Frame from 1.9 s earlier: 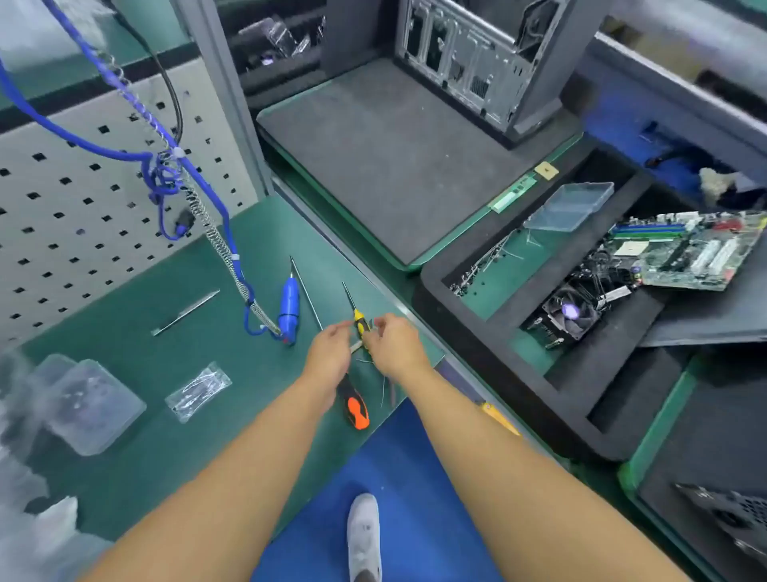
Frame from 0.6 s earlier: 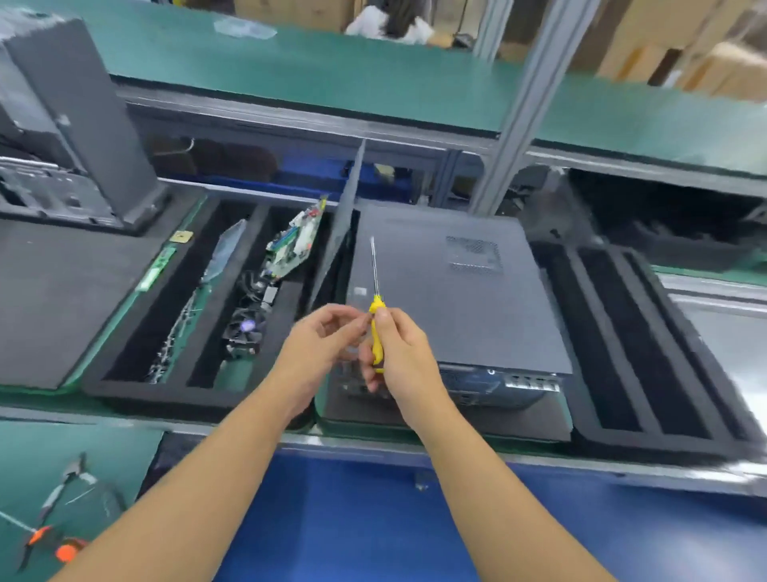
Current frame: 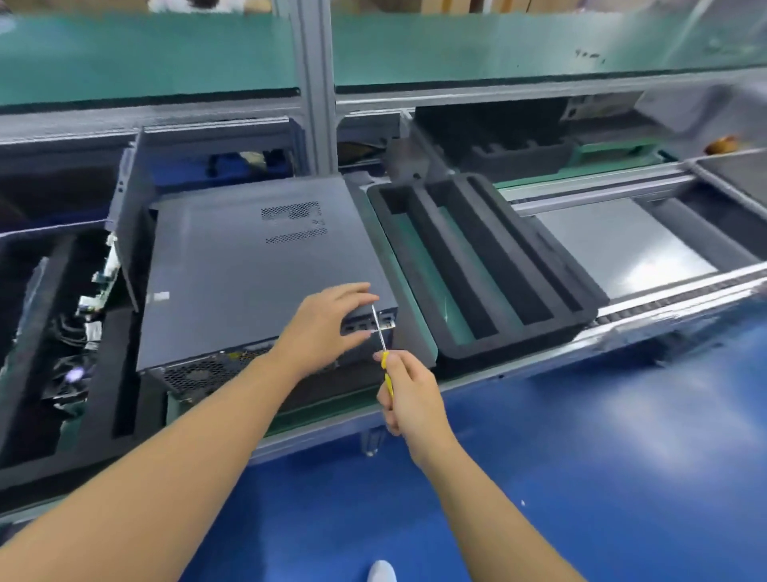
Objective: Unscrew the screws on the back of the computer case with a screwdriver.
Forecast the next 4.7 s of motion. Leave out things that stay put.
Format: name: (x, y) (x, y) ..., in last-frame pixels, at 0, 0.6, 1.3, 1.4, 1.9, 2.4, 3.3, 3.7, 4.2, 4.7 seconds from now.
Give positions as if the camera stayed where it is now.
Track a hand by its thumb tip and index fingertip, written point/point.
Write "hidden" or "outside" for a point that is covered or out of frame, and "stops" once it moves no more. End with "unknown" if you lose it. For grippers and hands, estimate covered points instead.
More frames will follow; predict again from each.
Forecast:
yellow and black screwdriver: (385, 356) (395, 357) (399, 358) (401, 359) (399, 353) (400, 362) stops
left hand: (367, 333)/(373, 297) (373, 323)/(380, 307) (377, 320)/(380, 310) (377, 319)/(380, 310) (376, 323)/(391, 288) stops
right hand: (390, 356)/(369, 360) (401, 361)/(382, 357) (405, 361)/(388, 359) (405, 360)/(392, 367) (401, 353)/(396, 387) (409, 366)/(398, 382) (392, 366)/(412, 375) (402, 377)/(415, 371) (396, 370)/(412, 371) (396, 374)/(410, 372)

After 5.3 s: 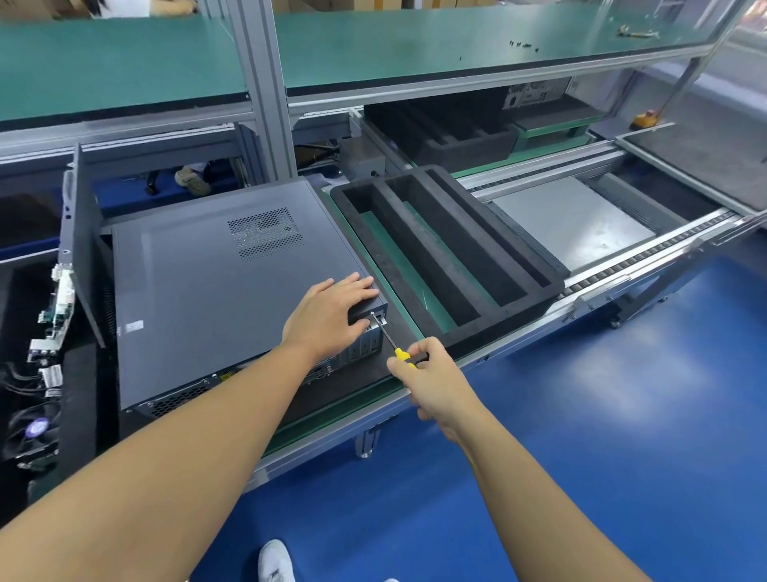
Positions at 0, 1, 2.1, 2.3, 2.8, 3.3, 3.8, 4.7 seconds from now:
yellow and black screwdriver: (401, 355) (406, 355) (404, 356) (408, 361) (397, 354) (329, 394) (244, 432) (235, 431)
left hand: (369, 318)/(377, 285) (395, 333)/(392, 341) (377, 311)/(384, 318) (375, 324)/(379, 324) (354, 362)/(368, 349) (291, 381)/(308, 374) (228, 392)/(245, 388) (228, 391)/(244, 391)
right hand: (395, 358)/(404, 359) (399, 363)/(412, 365) (405, 355)/(399, 363) (411, 365)/(409, 374) (401, 359)/(392, 369) (337, 394)/(327, 405) (252, 431)/(242, 449) (240, 434)/(230, 449)

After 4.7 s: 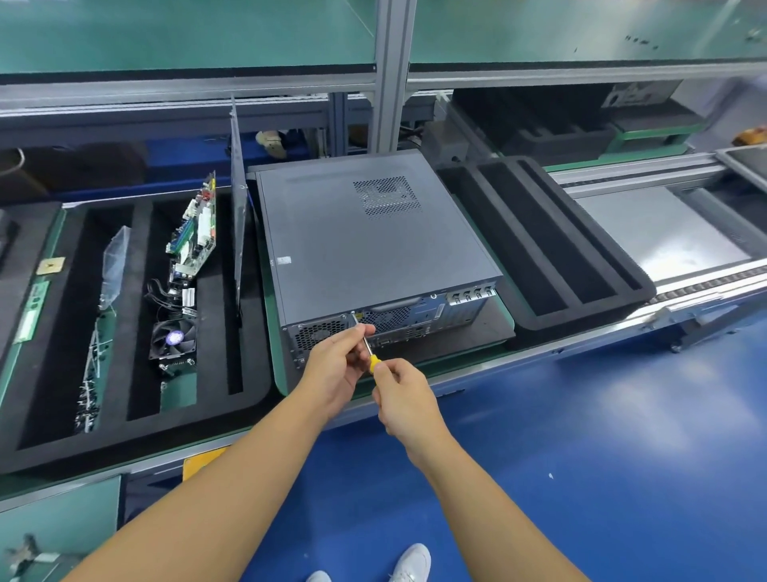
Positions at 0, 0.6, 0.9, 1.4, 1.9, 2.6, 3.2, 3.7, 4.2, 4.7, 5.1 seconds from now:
left hand: (361, 329)/(377, 331) (372, 332)/(365, 350) (366, 331)/(368, 342) (361, 330)/(374, 338) (373, 332)/(372, 338) (366, 335)/(372, 334) (364, 333)/(372, 334) (367, 336)/(374, 339) (368, 333)/(372, 334) (369, 330)/(370, 334) (360, 329)/(369, 327)
right hand: (379, 364)/(367, 376) (371, 365)/(377, 380) (377, 379)/(350, 409) (376, 377)/(359, 402) (375, 374)/(361, 395) (386, 376)/(356, 401) (378, 388)/(354, 399) (381, 383)/(350, 393) (376, 376)/(358, 386) (363, 376)/(370, 375) (365, 378)/(362, 383)

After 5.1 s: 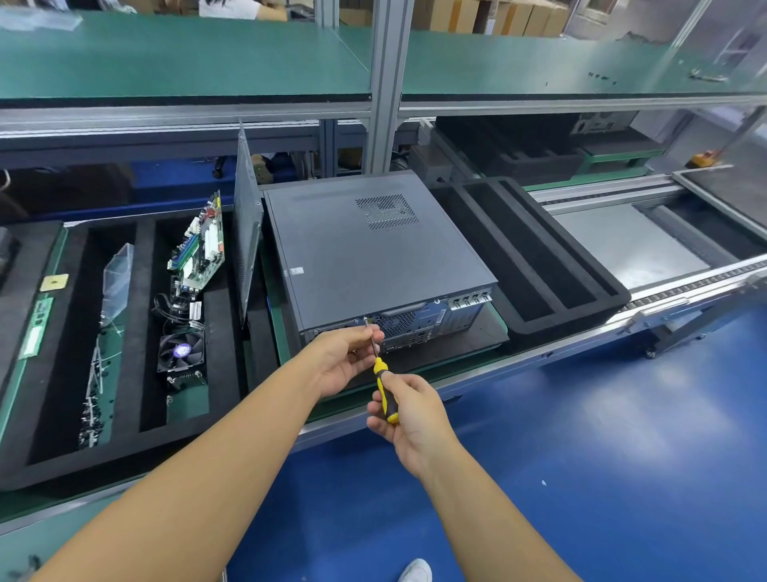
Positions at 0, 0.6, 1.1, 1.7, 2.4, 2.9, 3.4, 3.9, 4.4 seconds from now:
yellow and black screwdriver: (380, 368) (378, 368) (383, 373) (421, 363) (515, 310) (586, 271) (573, 265) (531, 253) (476, 287)
left hand: (371, 332)/(380, 330) (367, 324)/(378, 323) (368, 319)/(377, 323) (370, 350)/(372, 346) (473, 323)/(486, 321) (518, 282)/(531, 287) (526, 250)/(508, 278) (531, 240)/(544, 247) (463, 244)/(462, 240)
right hand: (382, 376)/(377, 381) (376, 374)/(367, 383) (375, 386)/(375, 388) (409, 378)/(416, 382) (499, 324)/(501, 324) (577, 281)/(579, 282) (567, 272)/(570, 275) (529, 254)/(517, 255) (474, 289)/(480, 294)

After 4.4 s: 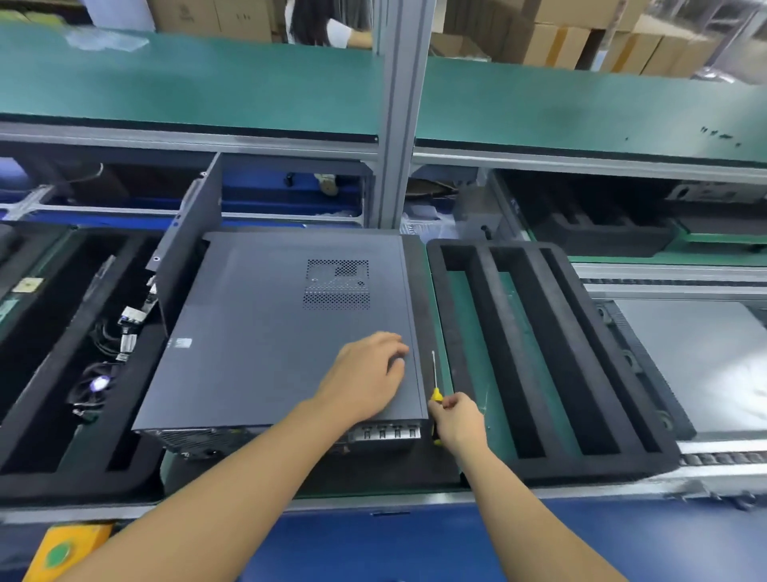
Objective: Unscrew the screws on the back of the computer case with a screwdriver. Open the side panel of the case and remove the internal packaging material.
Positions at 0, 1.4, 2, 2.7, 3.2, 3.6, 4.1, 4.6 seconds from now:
yellow and black screwdriver: (437, 396) hidden hidden hidden hidden hidden hidden (429, 419)
dark gray case side panel: (297, 324) (298, 320) (295, 322) (288, 332) (271, 315) (258, 311) (251, 298) (364, 247)
left hand: (397, 353)/(407, 342) (238, 434)/(241, 344) (243, 429)/(241, 344) (222, 424)/(242, 356) (166, 375)/(215, 337) (158, 380)/(197, 343) (139, 318)/(39, 241) (279, 315)/(301, 318)
right hand: (434, 398)/(441, 407) (334, 442)/(321, 346) (335, 425)/(324, 351) (355, 419)/(326, 364) (309, 384)/(295, 332) (267, 358)/(245, 316) (297, 352)/(259, 312) (401, 264)/(368, 223)

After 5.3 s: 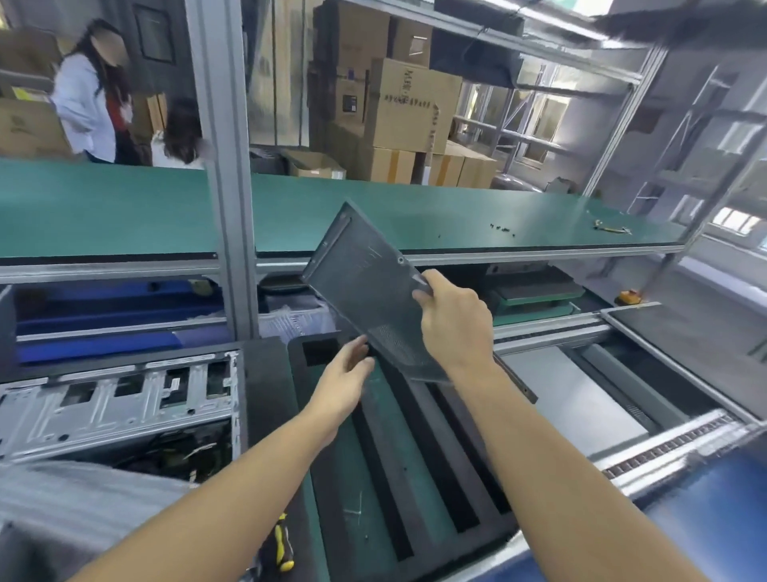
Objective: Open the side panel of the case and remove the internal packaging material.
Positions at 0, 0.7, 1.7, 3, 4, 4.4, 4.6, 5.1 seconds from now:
dark gray case side panel: (389, 306) (463, 303) (458, 342) stops
translucent air cushion packaging: (84, 510) (84, 510) (84, 510) (84, 510) (133, 525) (89, 530) (65, 514) outside
left hand: (368, 356)/(366, 334) (464, 368)/(451, 337) (442, 371)/(432, 363) (133, 453)/(155, 448) (9, 462)/(21, 459) outside/(2, 441) outside outside/(20, 383)
right hand: (422, 287)/(425, 291) (495, 259)/(492, 242) (466, 306)/(463, 297) (186, 428)/(171, 429) (65, 543)/(101, 490) (74, 538)/(104, 498) (64, 533)/(91, 497) outside

